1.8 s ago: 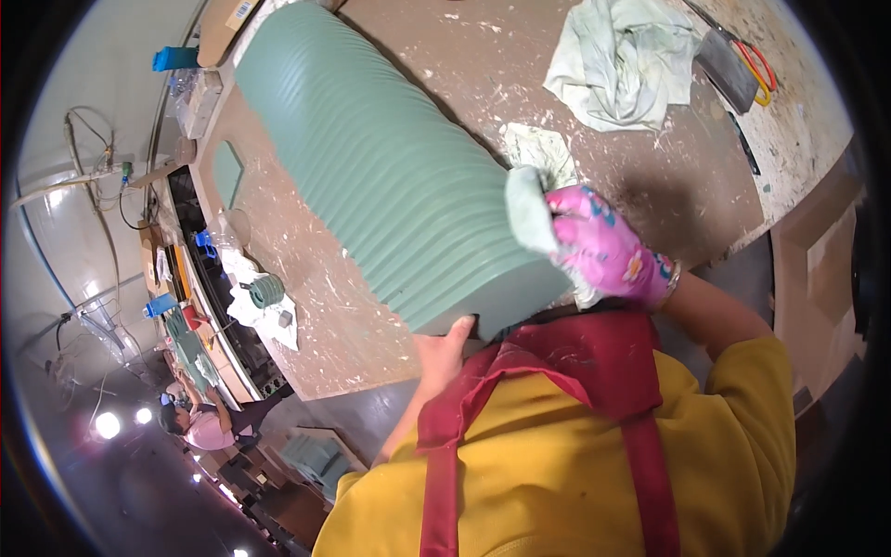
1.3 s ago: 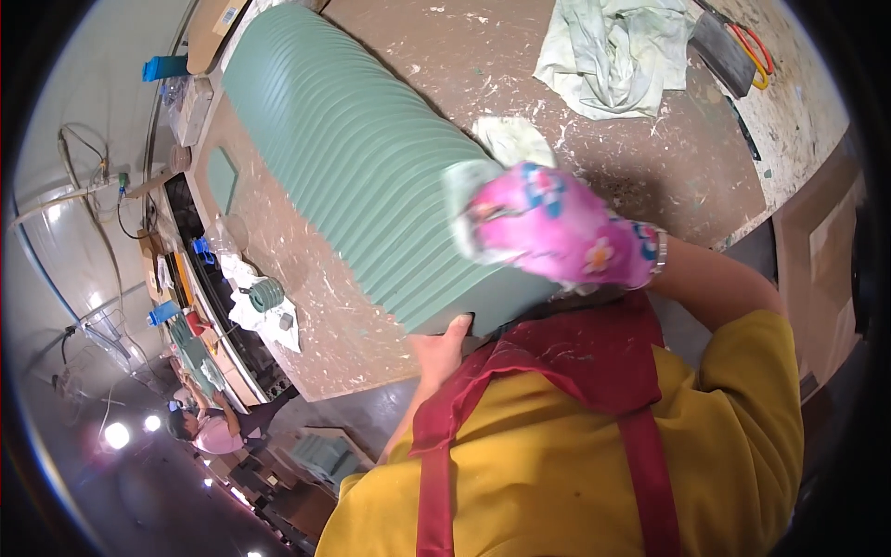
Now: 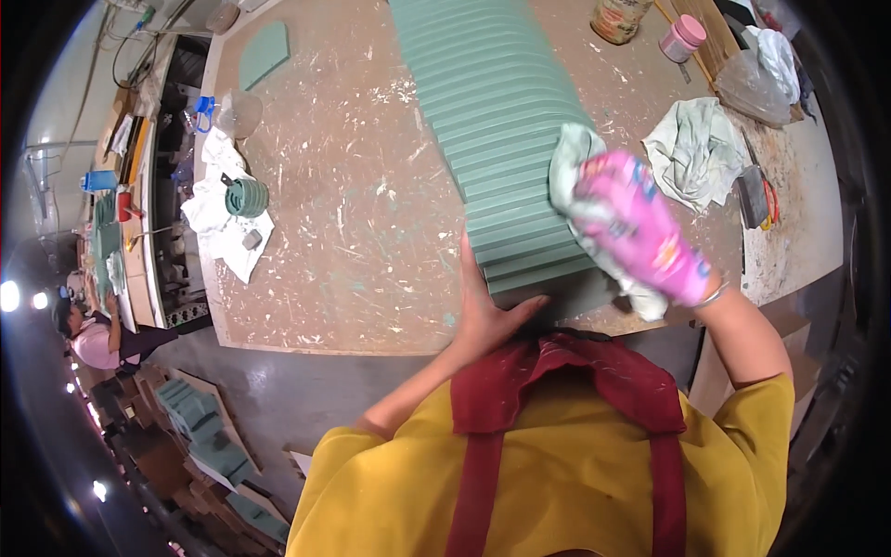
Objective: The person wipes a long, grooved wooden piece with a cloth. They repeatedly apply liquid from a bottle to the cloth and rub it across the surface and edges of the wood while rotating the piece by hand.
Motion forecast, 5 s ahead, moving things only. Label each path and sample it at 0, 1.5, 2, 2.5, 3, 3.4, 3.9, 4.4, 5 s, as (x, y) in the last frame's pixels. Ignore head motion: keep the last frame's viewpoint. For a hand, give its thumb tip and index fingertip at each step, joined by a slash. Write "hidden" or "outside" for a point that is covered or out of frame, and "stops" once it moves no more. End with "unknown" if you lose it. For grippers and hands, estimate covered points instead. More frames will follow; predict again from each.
green-stained wiping cloth: (575, 174) (505, 138) (669, 162) (628, 178) (530, 119) (578, 125) (588, 73) (366, 132) (397, 62)
left hand: (535, 299)/(464, 233) (537, 298)/(486, 223) (523, 284)/(475, 194) (522, 280)/(501, 190) (540, 273)/(460, 185) (500, 192)/(429, 131) (415, 129)/(408, 106) (419, 138)/(433, 121) unknown
right hand: (580, 212)/(574, 176) (514, 169)/(487, 142) (667, 136)/(664, 112) (611, 159)/(606, 137) (525, 183)/(508, 159) (572, 112)/(556, 79) (546, 37)/(526, 23) (387, 102)/(372, 81) (415, 65)/(391, 46)

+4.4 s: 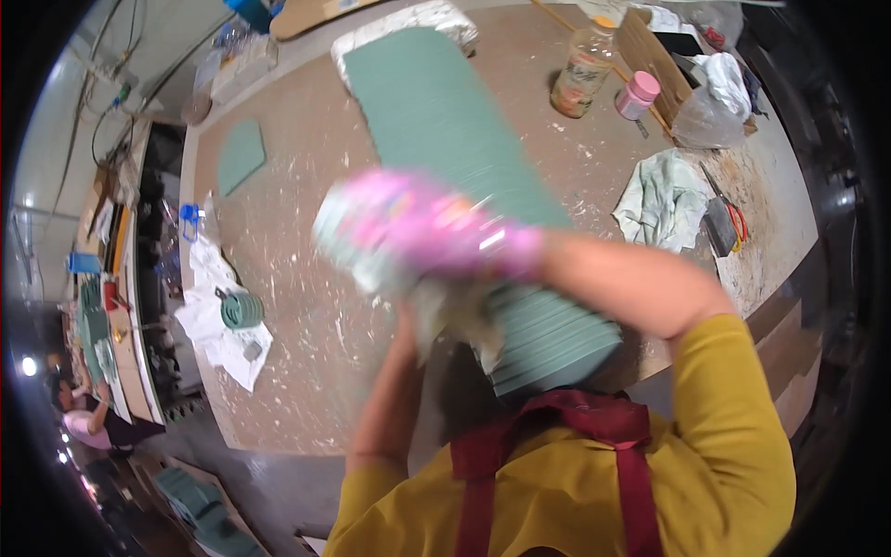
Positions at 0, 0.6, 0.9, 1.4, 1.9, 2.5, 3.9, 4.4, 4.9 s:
green-stained wiping cloth: (369, 258) (393, 185) (625, 170) (373, 242) (392, 64) (439, 60) (373, 59) (381, 57) (300, 104)
right hand: (387, 228)/(368, 203) (411, 189)/(385, 168) (607, 140)/(595, 125) (312, 244)/(314, 226) (485, 147)/(476, 96) (462, 203)/(453, 143) (468, 203)/(458, 141) (415, 54)/(425, 22) (409, 51)/(423, 22)

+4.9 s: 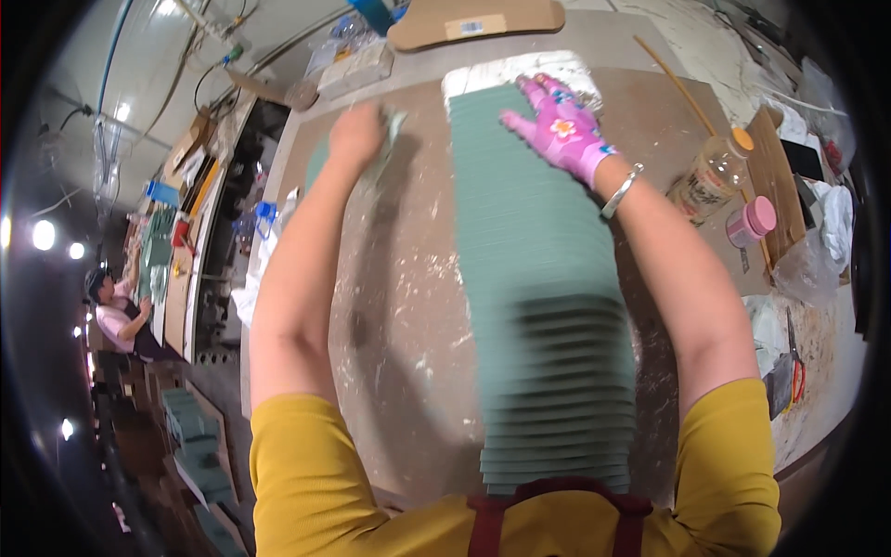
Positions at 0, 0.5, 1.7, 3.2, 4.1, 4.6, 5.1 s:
green-stained wiping cloth: (387, 139) (435, 107) (489, 102) (391, 195) (415, 149) (415, 157) (444, 200)
left hand: (389, 115)/(384, 110) (444, 91)/(441, 79) (485, 102)/(485, 88) (402, 150)/(402, 139) (417, 141)/(418, 127) (423, 133)/(422, 118) (432, 236)/(438, 210)
right hand: (506, 113)/(527, 78) (505, 115)/(534, 79) (506, 122)/(542, 80) (490, 240)/(488, 191) (515, 418)/(507, 353) (518, 406)/(513, 351) (552, 496)/(551, 444)

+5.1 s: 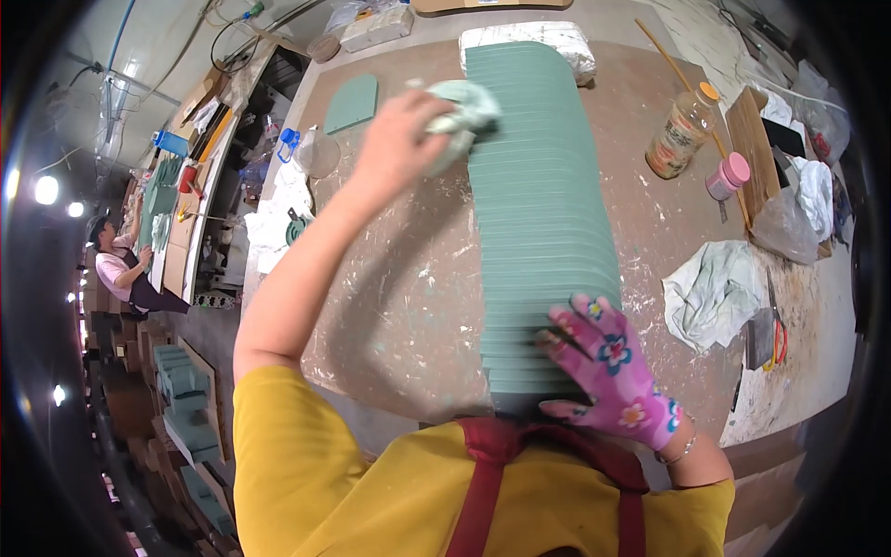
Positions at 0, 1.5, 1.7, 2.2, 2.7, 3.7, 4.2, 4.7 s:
green-stained wiping cloth: (464, 117) (458, 202) (459, 200) (434, 204) (419, 208) (627, 271) (615, 192) (591, 283)
left hand: (451, 145)/(458, 125) (470, 163)/(463, 158) (468, 162)/(463, 157) (427, 182)/(432, 167) (418, 199)/(417, 184) (515, 328)/(487, 239) (533, 360)/(494, 287) (531, 398)/(499, 315)
right hand: (550, 394)/(549, 334) (532, 397)/(539, 339) unknown

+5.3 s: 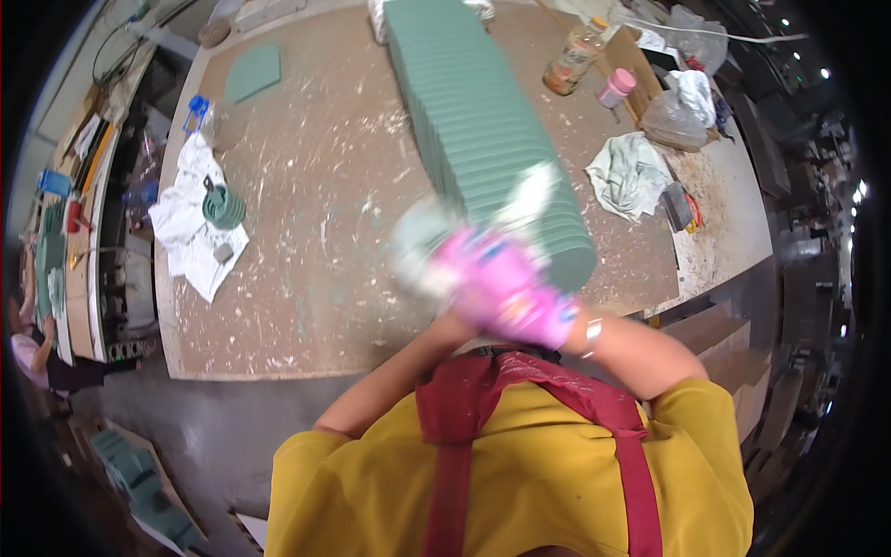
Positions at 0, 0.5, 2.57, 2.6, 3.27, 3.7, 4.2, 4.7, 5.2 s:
green-stained wiping cloth: (439, 244) (613, 84) (589, 99) stops
crumpled whitish cloth: (629, 175) (629, 175) (666, 190) (664, 189) (639, 235) (635, 200) (644, 187) (601, 177) (623, 158)
small gray-green sanding sponge: (223, 252) (223, 252) (223, 252) (223, 252) (223, 252) (223, 252) (223, 252) (223, 252) (211, 271)
left hand: (512, 296)/(487, 240) (510, 286)/(455, 218) (628, 141)/(616, 118) (620, 138)/(598, 115) (656, 169)/(642, 179) (633, 143)/(638, 152) (586, 81)/(581, 89) (423, 105)/(421, 107) (221, 265)/(202, 257)
right hand: (499, 252)/(488, 227) (631, 103)/(647, 73) (708, 188)/(683, 169) (705, 184)/(680, 168) (664, 209)/(651, 176) (665, 188)/(651, 172) (672, 178)/(649, 163) (614, 175)/(615, 148) (655, 155)/(662, 121)

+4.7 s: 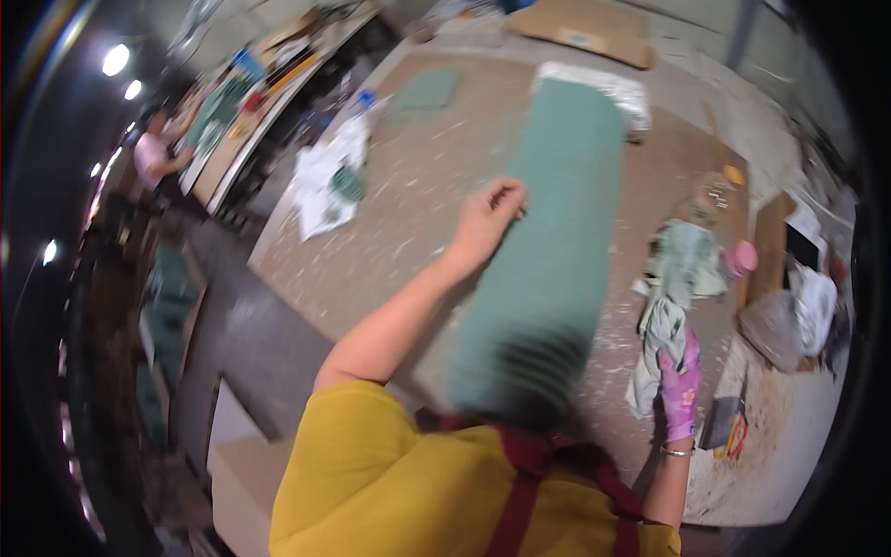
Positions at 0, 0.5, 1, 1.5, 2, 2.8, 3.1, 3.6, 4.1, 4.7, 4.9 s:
small gray-green sanding sponge: (331, 216) (318, 218) (502, 293) (647, 251) (625, 204) (630, 201) (613, 180) (616, 190) (627, 123) (602, 111) (597, 108)
left hand: (515, 194)/(518, 195) (329, 219)/(320, 204) (478, 291)/(494, 280) (455, 191)/(455, 173) (443, 192)/(438, 178) stops
right hand: (673, 354)/(694, 327) (705, 359)/(737, 326) (500, 340)/(522, 298) (641, 268)/(658, 230) (622, 217)/(634, 193) (624, 214)/(637, 194) (613, 193)/(624, 175) (618, 204)/(625, 186) (632, 132)/(640, 119) (603, 117)/(604, 106) (602, 114)/(602, 103)

